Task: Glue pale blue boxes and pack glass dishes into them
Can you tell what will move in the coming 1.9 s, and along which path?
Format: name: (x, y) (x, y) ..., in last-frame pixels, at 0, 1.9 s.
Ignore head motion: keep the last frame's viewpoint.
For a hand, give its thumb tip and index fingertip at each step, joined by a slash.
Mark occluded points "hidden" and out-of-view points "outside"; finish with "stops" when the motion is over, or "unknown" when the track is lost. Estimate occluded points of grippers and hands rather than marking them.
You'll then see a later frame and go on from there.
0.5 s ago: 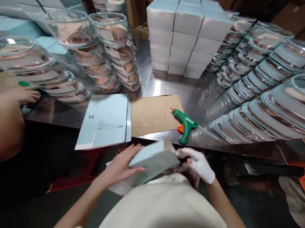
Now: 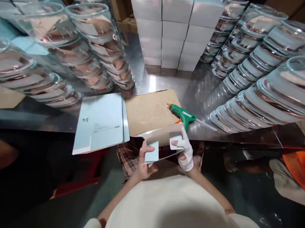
green glue gun: (183, 116) (192, 126)
right hand: (176, 149)/(171, 137) (183, 132)/(185, 135)

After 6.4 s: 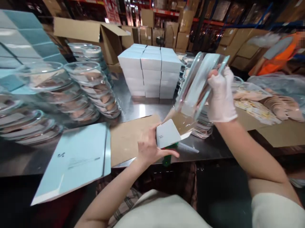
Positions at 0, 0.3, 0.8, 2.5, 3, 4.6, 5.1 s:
green glue gun: (167, 158) (167, 158) (167, 158) (169, 141) (164, 140) stops
pale blue box: (173, 130) (142, 140) (126, 150) (130, 157) (131, 164) (165, 103) (158, 102)
pale blue box: (74, 160) (74, 160) (74, 160) (74, 160) (74, 160) (74, 160) (105, 146)
left hand: (177, 151)/(158, 123) (137, 162)/(128, 136) (122, 169)/(114, 154) (129, 156)/(124, 151) (127, 160)/(125, 154) (62, 146)/(38, 156) (80, 148)/(73, 141)

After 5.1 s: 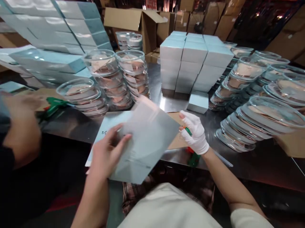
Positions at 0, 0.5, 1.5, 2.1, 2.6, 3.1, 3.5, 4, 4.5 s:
green glue gun: (193, 155) (193, 155) (193, 155) (200, 143) (197, 164) (196, 152) (196, 145) stops
pale blue box: (143, 139) (156, 174) (175, 163) (164, 168) (171, 170) (169, 166) (165, 167) (167, 175) (156, 146)
left hand: (126, 138)/(120, 129) (149, 167)/(152, 156) (165, 177)/(161, 161) (158, 157)/(155, 152) (173, 156)/(170, 150) (164, 157)/(161, 150) (158, 158)/(155, 151) (155, 158)/(151, 147) (132, 148)/(127, 143)
right hand: (181, 127)/(177, 116) (176, 164)/(173, 166) (190, 159)/(194, 147) (197, 152)/(200, 154) (187, 168)/(188, 165) unknown

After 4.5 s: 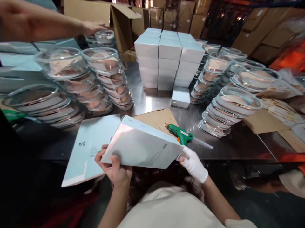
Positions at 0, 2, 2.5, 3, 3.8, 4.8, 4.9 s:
green glue gun: (180, 134) (180, 134) (180, 134) (180, 134) (180, 134) (185, 132) (189, 129)
pale blue box: (143, 144) (151, 138) (235, 123) (191, 131) (158, 144) (154, 157) (153, 157)
glass dish with lid: (240, 101) (241, 107) (255, 86) (249, 82) (160, 148) hidden hidden
left hand: (117, 150)/(111, 147) (152, 150)/(147, 143) (227, 126)/(218, 113) (193, 153)/(172, 122) (146, 178)/(147, 147) (148, 156)/(143, 147) (148, 155)/(144, 147)
right hand: (178, 151)/(175, 145) (233, 114)/(231, 92) (247, 93)/(246, 78) (250, 71)/(255, 53) (175, 148)/(172, 137) (183, 140)/(187, 142) (184, 139)/(190, 140)

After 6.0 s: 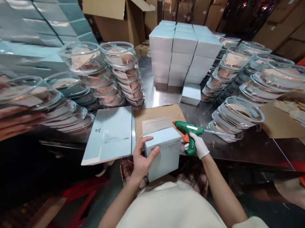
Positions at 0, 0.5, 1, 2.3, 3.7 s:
pale blue box: (162, 152) (170, 158) (168, 159) (175, 91) (175, 91)
pale blue box: (109, 134) (109, 134) (109, 134) (102, 129) (166, 151)
left hand: (157, 146)/(153, 140) (159, 147)/(151, 137) (159, 144)/(155, 142) (103, 127)/(86, 126) (158, 166)/(154, 154)
right hand: (190, 132)/(186, 139) (184, 134)/(174, 130) (182, 152)/(177, 136) (177, 130)/(174, 120) unknown

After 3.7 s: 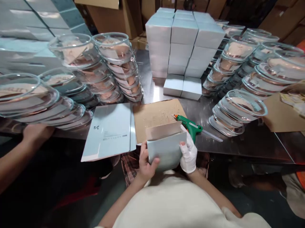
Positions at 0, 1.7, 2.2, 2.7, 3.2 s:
green glue gun: (190, 127) (193, 137) (188, 130) (189, 126) (189, 126)
pale blue box: (166, 147) (165, 151) (162, 153) (163, 158) (161, 130)
left hand: (157, 162)/(153, 150) (163, 142)/(159, 137) (156, 145)/(153, 139) (154, 145)/(150, 140) (132, 134)/(126, 130)

